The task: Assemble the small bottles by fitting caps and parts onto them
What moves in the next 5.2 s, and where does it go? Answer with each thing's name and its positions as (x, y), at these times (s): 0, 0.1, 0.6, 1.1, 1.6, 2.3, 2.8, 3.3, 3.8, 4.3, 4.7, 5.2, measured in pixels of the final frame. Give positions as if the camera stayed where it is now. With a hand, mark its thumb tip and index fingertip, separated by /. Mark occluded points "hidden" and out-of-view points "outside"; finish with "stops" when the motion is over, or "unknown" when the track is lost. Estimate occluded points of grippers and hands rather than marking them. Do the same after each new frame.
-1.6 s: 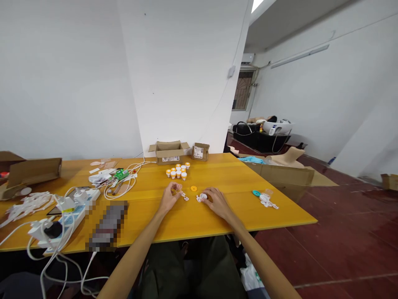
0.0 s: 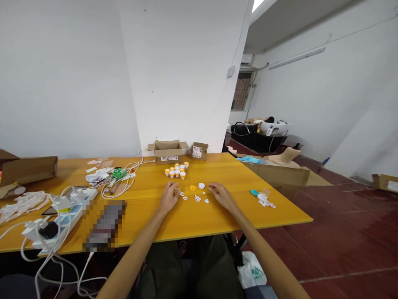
orange round cap: (192, 188) (192, 188) (192, 188) (192, 188) (191, 193) (188, 196) (187, 198) (187, 198) (187, 198) (188, 201) (189, 205) (188, 205)
small white plastic gear: (206, 201) (206, 201) (206, 201) (206, 201) (206, 201) (206, 201) (206, 201) (206, 202) (201, 206) (189, 206) hidden hidden
flat white plastic link: (185, 198) (185, 198) (187, 199) (190, 201) (189, 200) (190, 205) (180, 204) hidden hidden hidden hidden hidden
left hand: (178, 191)/(181, 183) (178, 191)/(181, 183) (193, 207)/(200, 200) (187, 205)/(191, 202) (180, 205)/(184, 204) (186, 208)/(193, 205) (179, 205)/(183, 207) (176, 202)/(182, 195) (185, 200)/(188, 199) (186, 204)/(188, 200) (188, 208)/(190, 204) (186, 208)/(190, 205)
right hand: (209, 188)/(205, 188) (206, 188)/(201, 187) (206, 189)/(199, 187) (201, 191)/(192, 190) (201, 198)/(188, 196) (210, 195)/(199, 188) (212, 192)/(203, 188) (207, 201)/(205, 201) (202, 206)/(200, 208) (190, 207)/(188, 204) (195, 210)/(193, 206) (200, 203)/(197, 203)

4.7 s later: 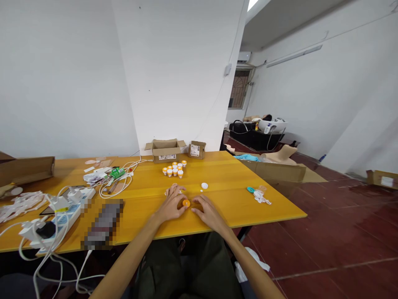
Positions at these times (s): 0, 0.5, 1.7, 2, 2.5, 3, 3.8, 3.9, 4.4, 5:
right hand: (193, 208)/(190, 204) (198, 201)/(194, 201) (189, 199)/(188, 203) (188, 201)/(185, 204) (187, 202)/(186, 204) (186, 201)/(186, 203) (186, 202)/(186, 204) (186, 202)/(186, 204) (190, 198)/(188, 199) (201, 190)/(199, 194)

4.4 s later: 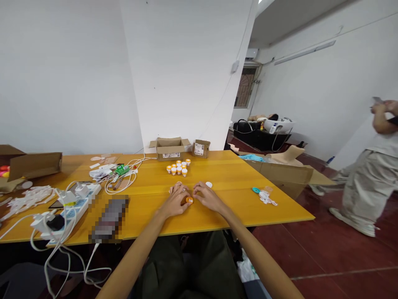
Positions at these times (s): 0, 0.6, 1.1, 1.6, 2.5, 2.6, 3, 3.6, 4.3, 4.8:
right hand: (194, 196)/(192, 197) (205, 189)/(203, 192) (203, 193)/(201, 194) (199, 196)/(196, 195) (197, 198)/(195, 199) (196, 198)/(195, 199) (193, 198)/(192, 198) (194, 198)/(188, 200) (193, 198)/(187, 200) (190, 198)/(187, 201)

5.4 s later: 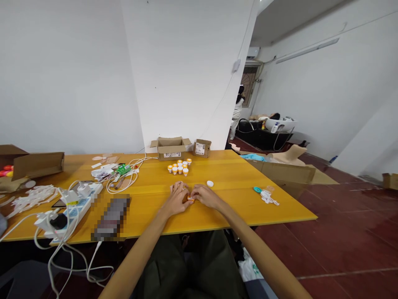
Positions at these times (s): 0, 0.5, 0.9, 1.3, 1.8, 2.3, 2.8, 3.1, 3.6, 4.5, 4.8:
right hand: (194, 196)/(189, 200) (202, 188)/(199, 191) (208, 194)/(205, 197) (207, 194)/(205, 197) (208, 197)/(204, 200) (192, 197)/(189, 201) (193, 198)/(188, 201) (194, 201)/(187, 201) (193, 199)/(188, 202) (190, 196)/(190, 200) (190, 197)/(189, 201)

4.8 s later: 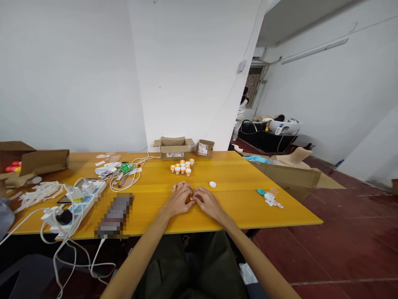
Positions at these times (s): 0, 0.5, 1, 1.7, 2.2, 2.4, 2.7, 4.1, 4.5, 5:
white round cap: (213, 184) (213, 184) (213, 184) (212, 183) (210, 184) (211, 184) (211, 184) (198, 192) (195, 196) (195, 197)
left hand: (193, 201)/(193, 200) (193, 201)/(193, 199) (193, 201)/(193, 199) (192, 200)/(193, 194) (175, 191)/(179, 185) (176, 191)/(179, 186) (175, 191)/(179, 188) (194, 202)/(195, 195) stops
right hand: (193, 197)/(192, 201) (193, 196)/(191, 200) (194, 197)/(192, 201) (213, 185)/(210, 183) (207, 187)/(205, 186) (193, 187)/(191, 186) (186, 190)/(185, 189) (197, 191)/(198, 196) (195, 197)/(194, 199) (194, 199)/(191, 201)

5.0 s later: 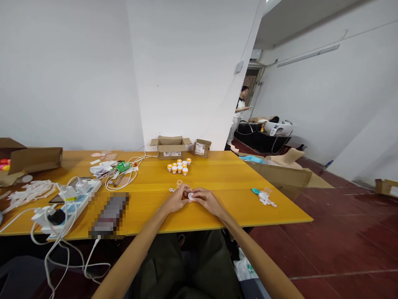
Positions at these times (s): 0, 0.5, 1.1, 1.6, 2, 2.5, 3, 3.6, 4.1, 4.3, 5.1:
right hand: (191, 198)/(188, 201) (191, 197)/(186, 196) (191, 197)/(187, 199) (190, 199)/(187, 199) (190, 197)/(190, 195) (190, 196)/(190, 192) (191, 196)/(190, 192) (192, 195)/(190, 193) stops

